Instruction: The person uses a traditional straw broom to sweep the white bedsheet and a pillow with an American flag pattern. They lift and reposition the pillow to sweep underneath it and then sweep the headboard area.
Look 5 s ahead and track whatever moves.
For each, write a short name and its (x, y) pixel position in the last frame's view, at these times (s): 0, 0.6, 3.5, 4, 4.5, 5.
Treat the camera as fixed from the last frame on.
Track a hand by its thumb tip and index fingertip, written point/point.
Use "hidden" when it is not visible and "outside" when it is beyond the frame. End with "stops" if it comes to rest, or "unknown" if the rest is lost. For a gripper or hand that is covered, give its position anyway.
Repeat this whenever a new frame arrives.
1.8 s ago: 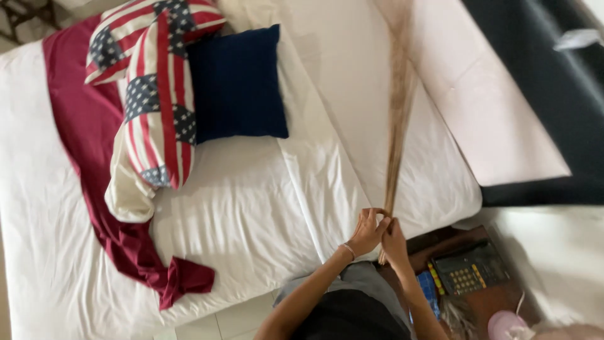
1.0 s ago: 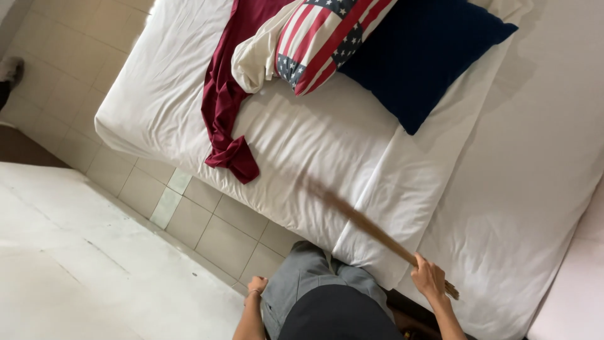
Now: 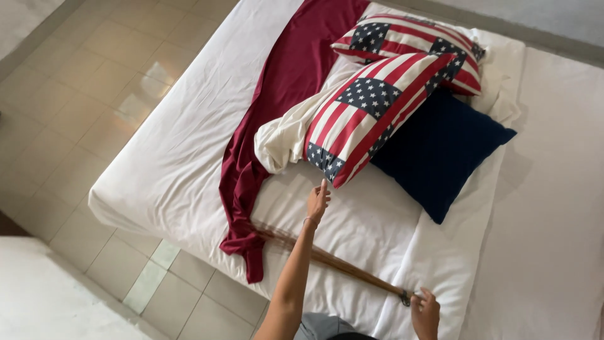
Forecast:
straw broom: (326, 258) (326, 258) outside (529, 240) (427, 226) (360, 287)
American flag pillow: (377, 109) (365, 136) (385, 276) (382, 274) (382, 268) (379, 265)
left hand: (324, 183)/(329, 192) (362, 204)/(363, 217) (346, 337)/outside (346, 337)/outside (343, 332)/(339, 336) (340, 331)/(335, 333)
right hand: (411, 299)/(421, 291) (413, 241)/(416, 239) outside outside (409, 306)/(410, 316) (393, 339)/outside

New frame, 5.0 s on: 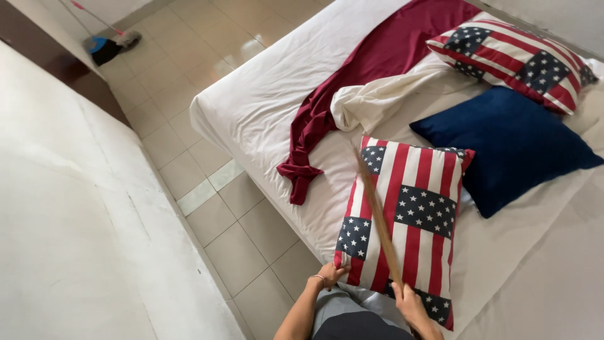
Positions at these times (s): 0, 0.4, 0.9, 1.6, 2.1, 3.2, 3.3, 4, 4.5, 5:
straw broom: (380, 227) (381, 198) (391, 242) (332, 232) (411, 201) (398, 191) (422, 173) (380, 203) (451, 209) (491, 234)
American flag pillow: (404, 219) (405, 223) (404, 211) (394, 189) (366, 198) (356, 190) (353, 190) (360, 189) (374, 212) (376, 235)
left hand: (348, 267)/(343, 271) (353, 270)/(347, 272) (353, 261)/(351, 248) (324, 247)/(330, 226) (304, 265)/(304, 236) (300, 257)/(301, 240) (300, 254)/(300, 241) (302, 263)/(304, 244) (331, 267)/(306, 242) (429, 227)/(430, 217)
right hand: (395, 279)/(394, 287) (398, 281)/(398, 281) (394, 282)/(393, 288) (401, 280)/(410, 277) (421, 266)/(423, 266) (416, 251)/(415, 256) (421, 254)/(417, 258) (427, 259)/(429, 263) (448, 268)/(442, 284) (470, 297)/(460, 315)

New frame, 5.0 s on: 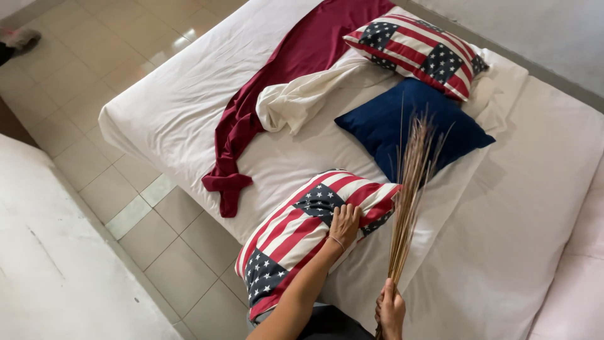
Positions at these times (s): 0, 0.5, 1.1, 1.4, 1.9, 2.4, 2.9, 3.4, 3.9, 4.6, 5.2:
straw broom: (406, 217) (510, 232) (339, 171) (331, 167) (347, 202) (356, 176) (364, 178) (387, 175) (411, 191) (494, 230) (468, 238)
American flag pillow: (307, 231) (337, 182) (340, 137) (327, 133) (329, 138) (330, 144) (335, 152) (348, 182) (328, 156) (289, 177) (278, 193)
left hand: (355, 217)/(355, 208) (328, 172)/(318, 182) (317, 207)/(306, 187) (295, 145)/(289, 146) (301, 170)/(306, 173) (317, 186)/(320, 191) (316, 200)/(322, 197) (337, 232)/(333, 233) (334, 150)/(312, 138) (252, 178)/(247, 169) (228, 210)/(227, 189)
right hand: (392, 279)/(385, 298) (467, 293)/(449, 307) (369, 261)/(366, 263) (370, 257)/(367, 259) (409, 272)/(405, 273) (395, 264)/(393, 264) (391, 253)/(386, 263) (391, 260)/(386, 274) (416, 266)/(401, 276) (455, 239)/(431, 243) (424, 244)/(403, 240)

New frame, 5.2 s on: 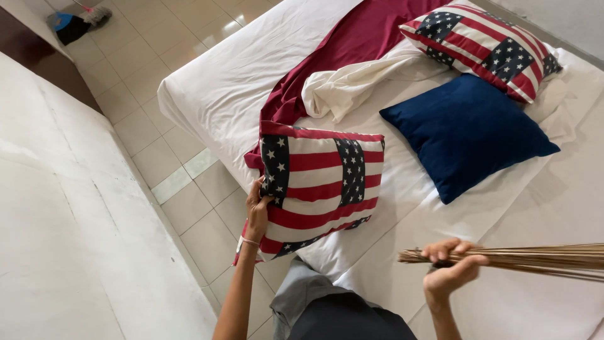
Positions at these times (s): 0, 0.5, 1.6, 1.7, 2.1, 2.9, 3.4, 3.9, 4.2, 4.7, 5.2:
straw broom: (528, 258) (500, 203) (282, 199) (338, 203) (428, 225) (513, 260) (493, 157) (454, 134) (369, 185) (348, 204) (319, 206)
American flag pillow: (319, 187) (311, 199) (310, 203) (312, 203) (320, 202) (333, 169) (332, 169) (334, 164) (334, 166) (334, 165) (329, 163)
left hand: (269, 198)/(271, 178) (250, 210)/(249, 211) (261, 209)/(269, 207) (268, 206)/(277, 206) (272, 208)/(277, 203) (294, 232)/(291, 233) (303, 244)/(301, 251) (306, 245)/(303, 255) (305, 245)/(302, 255) (305, 245)/(302, 255) (300, 243)/(301, 255)
right hand: (475, 258)/(449, 250) (430, 250)/(418, 265) (366, 266)/(372, 264) (375, 262)/(379, 261) (436, 284)/(435, 300) (447, 234)/(434, 240) (441, 185)/(440, 189) (418, 184)/(416, 193) (376, 233)/(384, 244) (362, 252)/(369, 262) (353, 265)/(360, 271)

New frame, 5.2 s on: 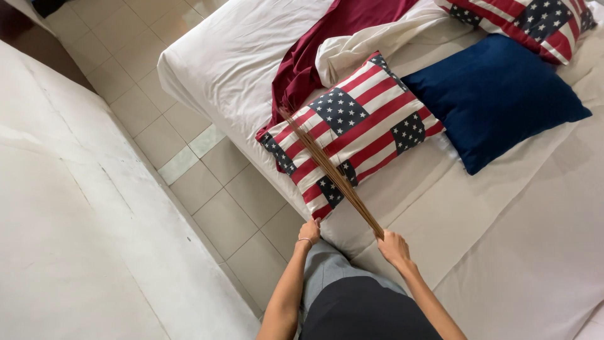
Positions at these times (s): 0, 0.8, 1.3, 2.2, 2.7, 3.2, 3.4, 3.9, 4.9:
straw broom: (338, 179) (359, 237) (351, 241) (466, 314) (352, 220) (402, 181) (409, 160) (313, 160) (311, 148)
American flag pillow: (347, 134) (348, 141) (348, 141) (348, 143) (343, 141) (335, 147) (332, 141) (332, 144) (338, 136)
left hand: (319, 218)/(320, 229) (270, 272)/(276, 276) (278, 273)/(282, 277) (270, 151)/(276, 133) (274, 158)/(278, 154) (268, 186)/(277, 174) (268, 189)/(273, 178) (264, 194)/(262, 186) (237, 178)/(241, 183)
right hand: (375, 237)/(382, 243) (407, 280)/(411, 281) (396, 279)/(396, 278) (430, 295)/(419, 281) (328, 235)/(311, 242) (376, 206)/(371, 222) (361, 200)/(356, 215) (302, 201)/(312, 211) (297, 186)/(298, 201)

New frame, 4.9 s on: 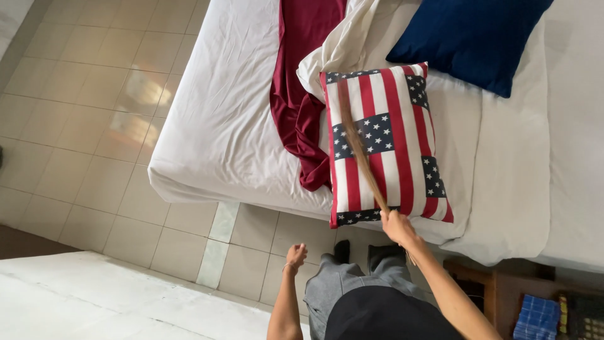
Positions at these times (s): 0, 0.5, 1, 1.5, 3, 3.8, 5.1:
straw broom: (366, 170) (416, 169) (376, 206) (444, 89) (486, 98) (374, 141) (408, 36)
American flag pillow: (385, 144) (384, 141) (390, 164) (387, 164) (421, 156) (466, 58) (462, 117)
left hand: (302, 242)/(306, 245) (354, 185)/(346, 182) (373, 260)/(370, 260) (355, 255)/(343, 259) (456, 83)/(443, 81) (422, 132)/(427, 115) (516, 113)/(482, 98)
right hand: (382, 210)/(389, 222) (426, 215)/(429, 235) (447, 207)/(450, 198) (458, 156)/(461, 163) (510, 159)/(499, 174) (490, 147)/(496, 142) (479, 130)/(480, 121)

